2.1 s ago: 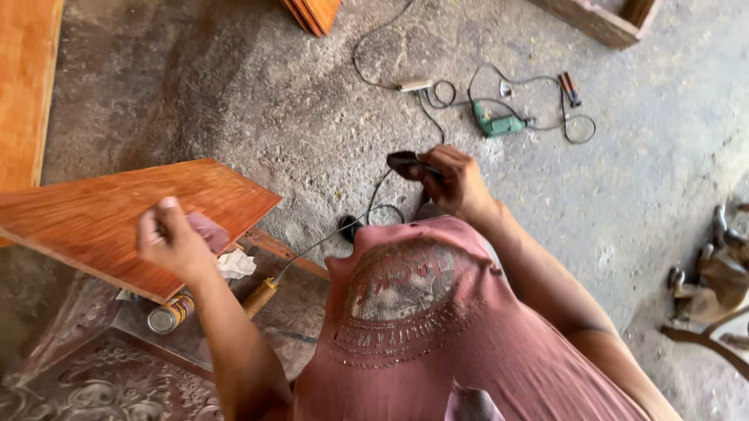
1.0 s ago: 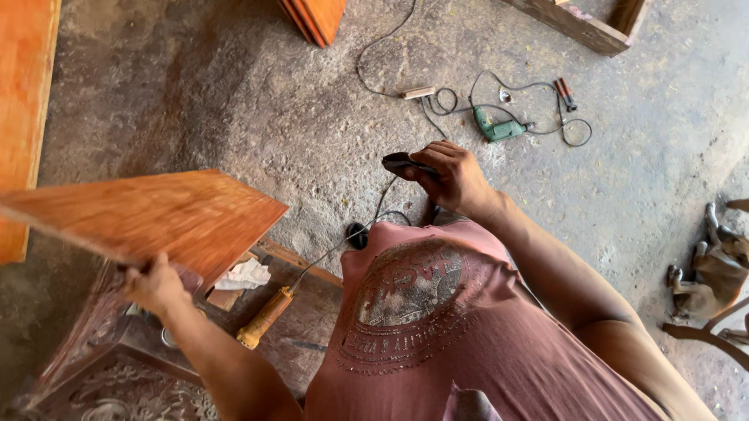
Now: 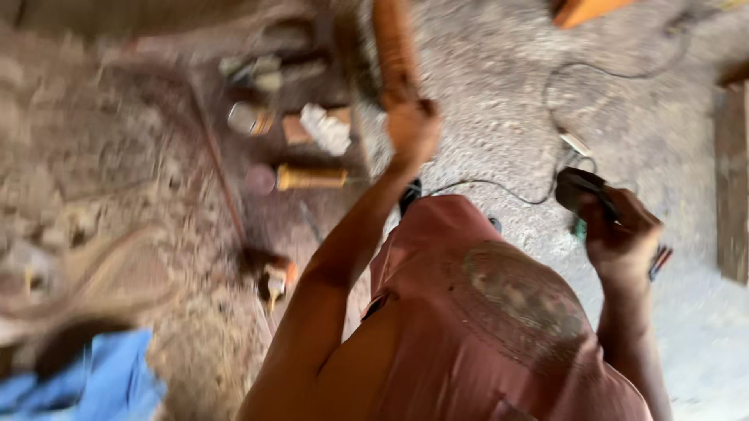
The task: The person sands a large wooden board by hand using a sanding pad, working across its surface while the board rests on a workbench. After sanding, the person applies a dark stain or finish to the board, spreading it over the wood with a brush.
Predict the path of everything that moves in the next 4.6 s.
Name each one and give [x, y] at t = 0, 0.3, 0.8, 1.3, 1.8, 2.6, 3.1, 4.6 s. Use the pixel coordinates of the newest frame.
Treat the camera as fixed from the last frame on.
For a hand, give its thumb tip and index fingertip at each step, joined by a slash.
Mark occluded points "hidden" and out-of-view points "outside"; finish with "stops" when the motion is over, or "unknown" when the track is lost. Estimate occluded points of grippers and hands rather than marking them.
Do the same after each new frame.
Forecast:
thin orange-stained wooden panel: [396, 49] [455, 85] [422, 46] [344, 33] [344, 24] stops
dark sanding pad with yellowish back: [582, 192] [583, 185] [585, 195] [559, 186] [566, 182] [553, 171] [554, 166] [548, 160]
left hand: [428, 92]/[398, 78] [486, 138]/[460, 104] [445, 99]/[422, 72] [353, 84]/[333, 60] [357, 84]/[336, 58] [360, 87]/[335, 61] [356, 82]/[333, 57] [350, 72]/[331, 47]
right hand: [592, 194]/[597, 195] [600, 200]/[607, 202] [595, 202]/[602, 208] [567, 192]/[577, 187] [573, 186]/[578, 186] [559, 174]/[564, 174] [561, 170]/[567, 169] [553, 166]/[559, 162]

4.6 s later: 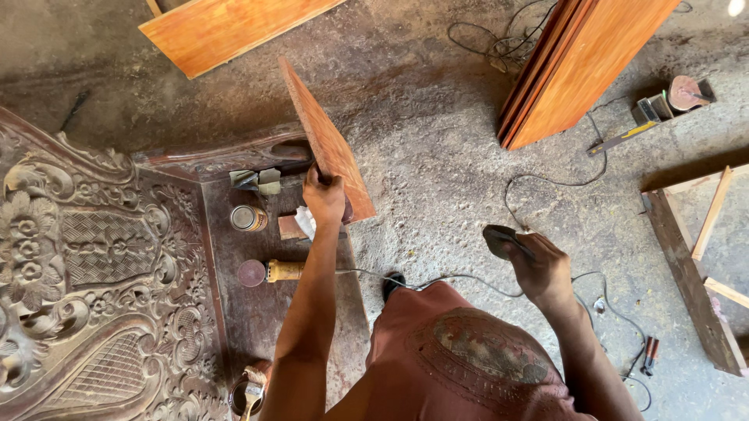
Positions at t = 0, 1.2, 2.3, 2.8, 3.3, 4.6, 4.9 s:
thin orange-stained wooden panel: [328, 143] [325, 141] [333, 172] [333, 172] [333, 172] hidden hidden
dark sanding pad with yellowish back: [502, 241] [507, 245] [518, 277] [535, 359] outside outside outside
folded pinkish sandpaper piece: [346, 210] [343, 207] hidden outside outside hidden hidden
left hand: [337, 174]/[322, 156] [339, 167]/[324, 165] [509, 303]/[492, 256] [537, 381]/[528, 387] outside outside outside
right hand: [507, 245]/[511, 242] [513, 247]/[519, 242] [525, 290]/[531, 282] [541, 361]/[536, 340] outside outside outside

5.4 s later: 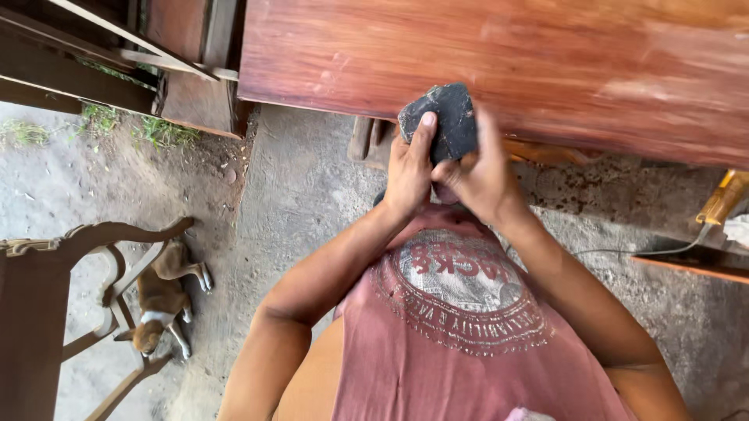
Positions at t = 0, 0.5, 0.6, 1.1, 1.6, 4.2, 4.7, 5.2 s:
dark sanding pad with yellowish back: [440, 122] [355, 71] [534, 114] [496, 103] [491, 98] hidden [417, 36] [410, 16]
folded pinkish sandpaper piece: [445, 192] outside outside outside outside [363, 131] [384, 116] [436, 121]
left hand: [429, 119]/[448, 111] [376, 96]/[387, 62] [515, 144]/[532, 106] [474, 129]/[489, 92] [488, 127]/[497, 94] [410, 53]/[403, 50] [409, 40]/[416, 37] [413, 41]/[421, 37]
right hand: [439, 154]/[467, 102] outside outside [613, 9]/outside [614, 2]/outside [347, 150]/[339, 126] [373, 137]/[375, 114] [407, 138]/[417, 120]

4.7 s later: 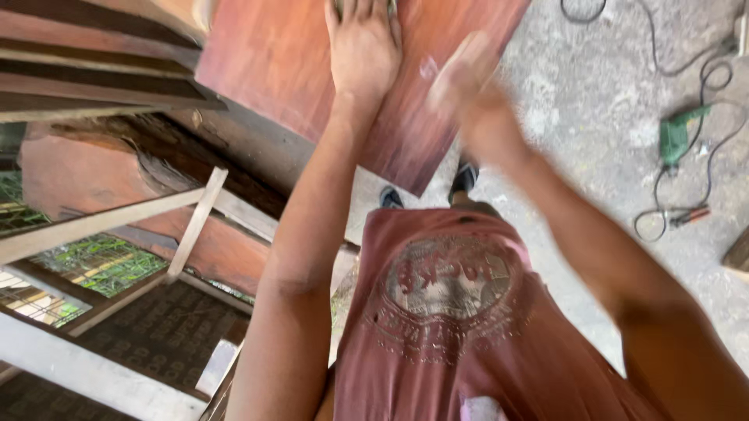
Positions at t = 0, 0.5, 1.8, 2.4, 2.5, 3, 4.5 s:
dark sanding pad with yellowish back: [390, 7] [365, 10] outside outside [371, 1] outside [307, 48]
folded pinkish sandpaper piece: [454, 77] [481, 17] [441, 63] [417, 130] [500, 12] outside outside
left hand: [393, 17]/[387, 11] [395, 13]/[387, 5] [401, 8]/outside [398, 12]/outside [397, 20]/outside [392, 18]/outside [331, 57]/[303, 16]
right hand: [469, 99]/[450, 87] [481, 61]/[468, 42] [446, 84]/[434, 65] [451, 110]/[434, 96] [497, 59]/[484, 56] outside outside

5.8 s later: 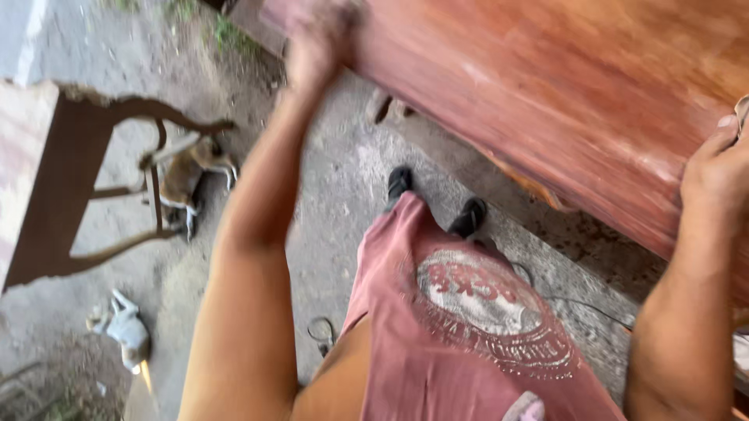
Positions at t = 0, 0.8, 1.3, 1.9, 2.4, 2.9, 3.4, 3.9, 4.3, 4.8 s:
dark sanding pad with yellowish back: [334, 18] [380, 26] [300, 6] [478, 1] [531, 32] outside outside outside outside outside
folded pinkish sandpaper piece: [741, 111] outside [748, 101] outside outside outside outside [485, 38] [571, 54] [464, 20]
left hand: [386, 48]/[401, 22] [395, 45]/[413, 10] [325, 11]/outside [472, 36]/outside [511, 75]/[537, 52] [393, 1]/outside outside [324, 20]/outside outside outside
right hand: [729, 128]/[734, 111] [736, 126]/outside [739, 115]/[730, 99] [733, 80]/outside [728, 58]/outside [724, 53]/outside [722, 55]/outside [463, 65]/[461, 46] [548, 75]/[548, 47] [442, 47]/[430, 30]

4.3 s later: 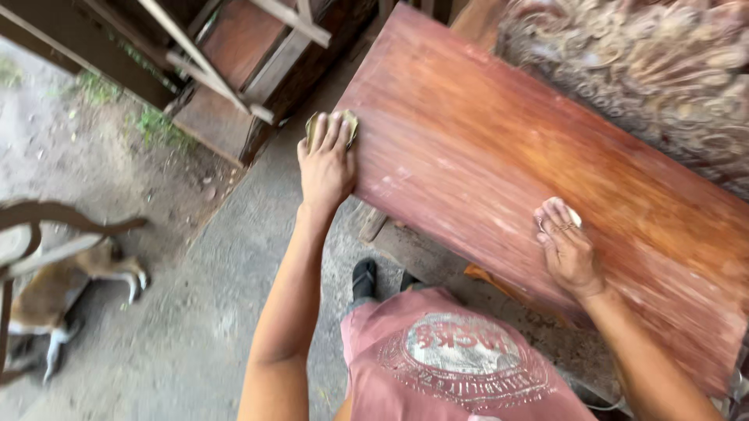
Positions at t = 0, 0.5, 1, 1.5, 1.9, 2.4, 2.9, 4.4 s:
dark sanding pad with yellowish back: [332, 129] [303, 121] [311, 132] [315, 131] [320, 137] hidden hidden hidden
folded pinkish sandpaper piece: [561, 216] [476, 181] [467, 168] [436, 159] [432, 181] [386, 167] [408, 191] [628, 211]
left hand: [347, 148]/[344, 121] [312, 129]/[299, 110] [316, 127]/[314, 123] [320, 130]/[319, 129] [327, 130]/[324, 131] [325, 133]/[324, 138] [325, 128]/[323, 133] [294, 69]/[285, 49]
right hand: [545, 227]/[541, 208] [457, 198]/[447, 184] [459, 189]/[449, 175] [437, 184]/[423, 169] [412, 196]/[399, 183] [398, 196]/[384, 184] [383, 199]/[370, 186] [616, 215]/[617, 200]

